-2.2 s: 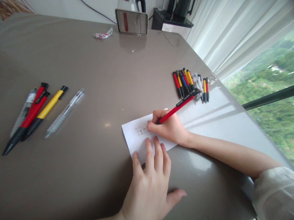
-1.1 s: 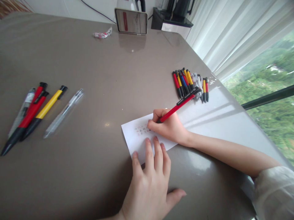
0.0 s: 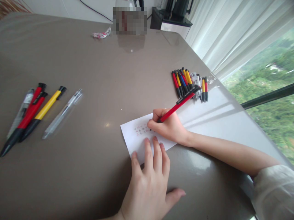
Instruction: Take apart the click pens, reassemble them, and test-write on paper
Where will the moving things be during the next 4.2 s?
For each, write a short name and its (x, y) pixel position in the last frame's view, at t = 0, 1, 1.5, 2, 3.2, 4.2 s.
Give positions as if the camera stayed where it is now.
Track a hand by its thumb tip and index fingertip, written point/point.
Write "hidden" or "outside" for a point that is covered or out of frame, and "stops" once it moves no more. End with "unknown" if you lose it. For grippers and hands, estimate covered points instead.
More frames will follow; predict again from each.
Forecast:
red click pen with black grip: (176, 107) (174, 108) (173, 109) (197, 110) (140, 86) (137, 91)
right hand: (153, 123)/(160, 125) (152, 123)/(158, 126) (152, 124)/(159, 126) (163, 101)/(164, 111) (137, 106)/(147, 118) (139, 101)/(142, 108)

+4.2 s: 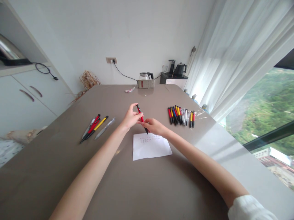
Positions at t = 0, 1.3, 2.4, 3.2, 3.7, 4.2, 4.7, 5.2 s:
red click pen with black grip: (142, 119) (172, 109) (173, 111) hidden hidden hidden (171, 113) (171, 113)
yellow click pen barrel: (100, 124) (100, 124) (100, 124) (100, 124) (100, 124) (109, 117) (146, 120) (148, 114)
black pen grip and tip: (90, 134) (90, 134) (90, 134) (90, 134) hidden hidden hidden (140, 113)
white sheet of paper with writing: (151, 146) (151, 145) (145, 147) stops
left hand: (144, 113)/(139, 104) (147, 137)/(142, 133) (140, 141)/(135, 136) unknown
right hand: (142, 123)/(144, 128) (173, 112)/(175, 114) (171, 112)/(173, 114) (166, 112)/(170, 114) (165, 113)/(169, 115) (163, 113)/(166, 115) (152, 114)/(154, 121) (158, 111)/(156, 119)

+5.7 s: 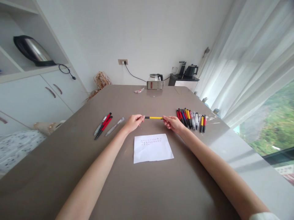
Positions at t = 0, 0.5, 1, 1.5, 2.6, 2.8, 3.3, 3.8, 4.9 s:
yellow click pen barrel: (156, 118) (156, 117) (164, 117) (163, 121) (166, 119) (164, 121) (168, 117) stops
black pen grip and tip: (147, 117) (145, 117) (153, 118) hidden (155, 123) (155, 122) (156, 120) (157, 117) (155, 117)
left hand: (144, 117)/(143, 123) (143, 115)/(139, 121) (150, 116)/(148, 123) (159, 132)/(153, 129) (160, 127)/(154, 125) (159, 130)/(153, 129) (158, 118)/(154, 127) (157, 119)/(155, 118) (154, 118)/(152, 118)
right hand: (164, 117)/(164, 121) (165, 116)/(164, 121) (168, 112)/(165, 122) (160, 117)/(163, 129) (161, 117)/(164, 125) (159, 118)/(164, 126) (162, 117)/(167, 123) (165, 114)/(166, 121) (164, 114)/(163, 120)

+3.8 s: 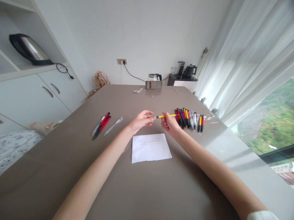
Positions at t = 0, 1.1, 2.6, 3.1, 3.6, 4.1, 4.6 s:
left hand: (155, 118)/(154, 117) (152, 117)/(151, 118) (150, 119)/(150, 115) (149, 116)/(149, 119) (151, 120)/(151, 116) (149, 115)/(149, 123) (152, 121)/(153, 117)
right hand: (163, 113)/(165, 121) (162, 114)/(161, 120) (162, 114)/(161, 120) (162, 114)/(160, 120) (163, 114)/(161, 120) (162, 114)/(158, 119) (158, 119)/(157, 119)

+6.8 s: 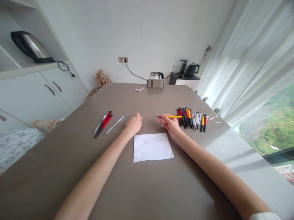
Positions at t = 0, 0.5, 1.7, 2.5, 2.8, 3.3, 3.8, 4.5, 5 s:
thin pen ink refill: (156, 116) (156, 117) (159, 116) (159, 116) (156, 117) (156, 115) (152, 112) (154, 117) (154, 123)
left hand: (143, 118)/(140, 118) (146, 118)/(143, 117) (149, 119)/(150, 119) (153, 124)/(151, 123) (154, 120)/(154, 116) (150, 115)/(149, 114) (145, 112)/(143, 111) (153, 111)/(153, 110) (153, 117)/(153, 115)

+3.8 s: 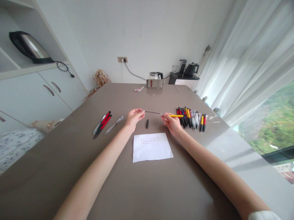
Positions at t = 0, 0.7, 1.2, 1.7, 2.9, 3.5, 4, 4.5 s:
yellow click pen barrel: (175, 116) (172, 116) (169, 117) (168, 117) (167, 110) (149, 102) (147, 102) (154, 108)
thin pen ink refill: (152, 112) (154, 117) (154, 123) (151, 123) hidden (151, 123) stops
left hand: (144, 112)/(142, 111) (152, 111)/(152, 110) (153, 117)/(153, 115) (154, 115)/(153, 114) (160, 116)/(162, 114) (145, 108)/(145, 107) (143, 108)/(143, 107) (148, 112)/(149, 111)
right hand: (165, 115)/(165, 115) (163, 120)/(164, 119) (161, 121)/(163, 119) (159, 120)/(160, 118) (160, 118)/(158, 116) (176, 121)/(176, 120) (167, 122)/(168, 122) (160, 116)/(158, 115)

